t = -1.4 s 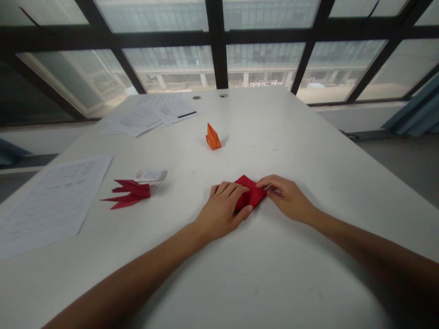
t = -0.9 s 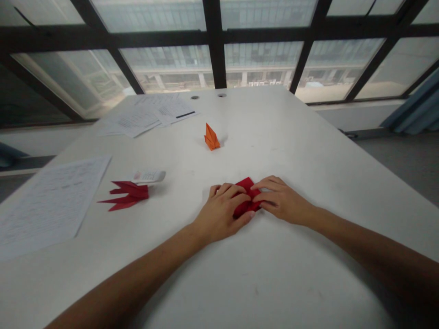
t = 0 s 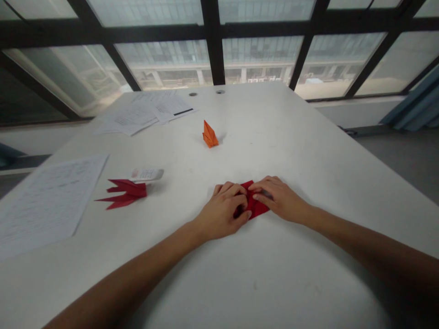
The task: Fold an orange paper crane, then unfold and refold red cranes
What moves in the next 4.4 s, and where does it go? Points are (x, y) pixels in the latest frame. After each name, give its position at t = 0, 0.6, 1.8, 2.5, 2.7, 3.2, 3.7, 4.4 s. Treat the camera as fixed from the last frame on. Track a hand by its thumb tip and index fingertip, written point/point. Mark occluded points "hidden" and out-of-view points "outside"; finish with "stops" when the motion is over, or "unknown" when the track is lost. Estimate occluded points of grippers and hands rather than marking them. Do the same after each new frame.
partly folded red origami paper: (251, 200) (244, 199) (248, 197) (248, 196) (247, 196) (247, 196) (246, 196) (243, 204)
left hand: (250, 213)/(243, 213) (226, 197)/(242, 198) (239, 207)/(241, 206) (247, 205)/(247, 191) (241, 202)/(245, 192) (240, 196)/(244, 191) (237, 193)/(241, 179) (235, 195)/(243, 180)
right hand: (254, 195)/(250, 193) (256, 202)/(252, 202) (252, 207)/(249, 197) (255, 208)/(254, 209) (252, 209)/(247, 205) (254, 210)/(249, 211) (252, 217)/(252, 215) (250, 222)/(246, 215)

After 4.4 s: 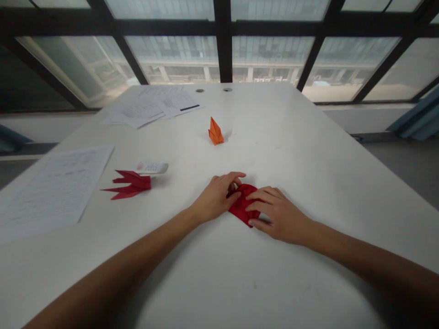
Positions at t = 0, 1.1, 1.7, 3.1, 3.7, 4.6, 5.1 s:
partly folded red origami paper: (246, 203) (247, 205) (244, 207) (258, 211) stops
left hand: (238, 193)/(246, 179) (242, 205)/(243, 192) (237, 192)/(246, 178) (247, 202)/(238, 210) (252, 221)/(241, 210) (250, 225)/(245, 218) (256, 218)/(245, 210)
right hand: (251, 221)/(247, 214) (256, 208)/(251, 200) (254, 217)/(247, 208) (276, 204)/(259, 193) (276, 202)/(257, 188) (273, 197)/(256, 187) (270, 185)/(259, 180)

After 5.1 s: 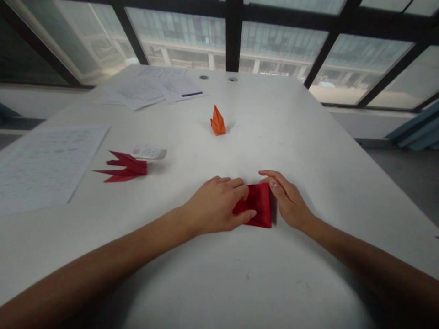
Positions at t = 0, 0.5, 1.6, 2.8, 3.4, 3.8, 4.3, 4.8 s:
partly folded red origami paper: (254, 205) (254, 212) (252, 203) (245, 200) (249, 212) (248, 215) (251, 209) (247, 207)
left hand: (253, 212)/(242, 203) (244, 220)/(239, 221) (242, 193)/(242, 170) (244, 173)/(235, 169) (245, 183)/(243, 179) (245, 180)/(240, 181) (246, 178)/(240, 177) (238, 180)/(241, 173)
right hand: (271, 181)/(259, 175) (271, 180)/(259, 177) (259, 194)/(256, 182) (253, 208)/(244, 191) (255, 197)/(250, 190) (252, 194)/(257, 200) (257, 191)/(257, 195) (249, 220)/(249, 210)

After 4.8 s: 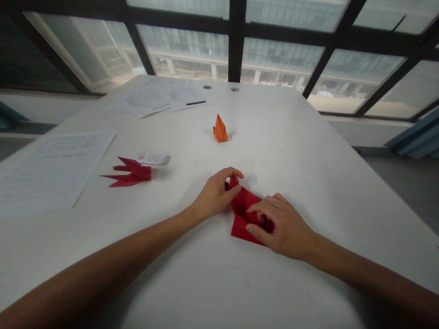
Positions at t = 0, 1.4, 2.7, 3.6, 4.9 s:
partly folded red origami paper: (248, 214) (244, 204) (256, 194) (246, 197) (248, 198)
left hand: (240, 186)/(243, 180) (243, 197)/(251, 187) (250, 197)/(243, 164) (242, 193)/(236, 164) (247, 223)/(245, 205)
right hand: (250, 226)/(250, 217) (259, 203)/(258, 193) (264, 192)/(264, 191) (253, 211)/(252, 205) (264, 189)/(260, 190)

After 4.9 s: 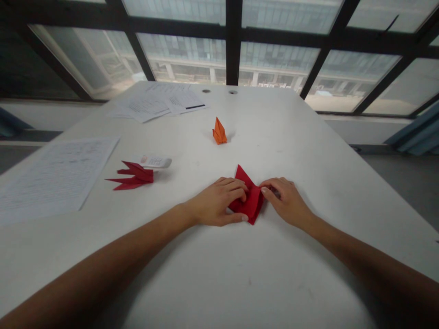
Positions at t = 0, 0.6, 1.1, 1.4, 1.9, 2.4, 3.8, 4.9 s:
left hand: (247, 222)/(246, 205) (245, 220)/(251, 208) (245, 219)/(254, 208) (245, 219)/(254, 208) (228, 213)/(251, 194) (244, 202)/(246, 203) (241, 203)/(244, 202) (237, 202)/(234, 199)
right hand: (264, 189)/(260, 190) (263, 194)/(261, 186) (265, 193)/(254, 193) (267, 200)/(255, 194) (257, 209)/(252, 208) (254, 213)/(250, 211) (249, 222)/(247, 204) (254, 222)/(243, 201)

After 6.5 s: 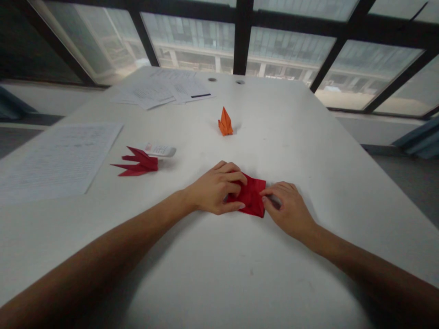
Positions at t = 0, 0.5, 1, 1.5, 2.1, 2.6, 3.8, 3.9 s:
left hand: (244, 207)/(234, 200) (244, 211)/(247, 192) (246, 211)/(246, 200) (245, 202)/(241, 201) (240, 186)/(243, 177) (249, 180)/(238, 183) (245, 166)/(240, 173) (247, 169)/(245, 166)
right hand: (266, 198)/(261, 198) (266, 196)/(262, 196) (266, 195)/(262, 193) (270, 188)/(266, 177) (265, 196)/(267, 176) (265, 201)/(262, 176) (257, 217)/(250, 208) (259, 212)/(249, 206)

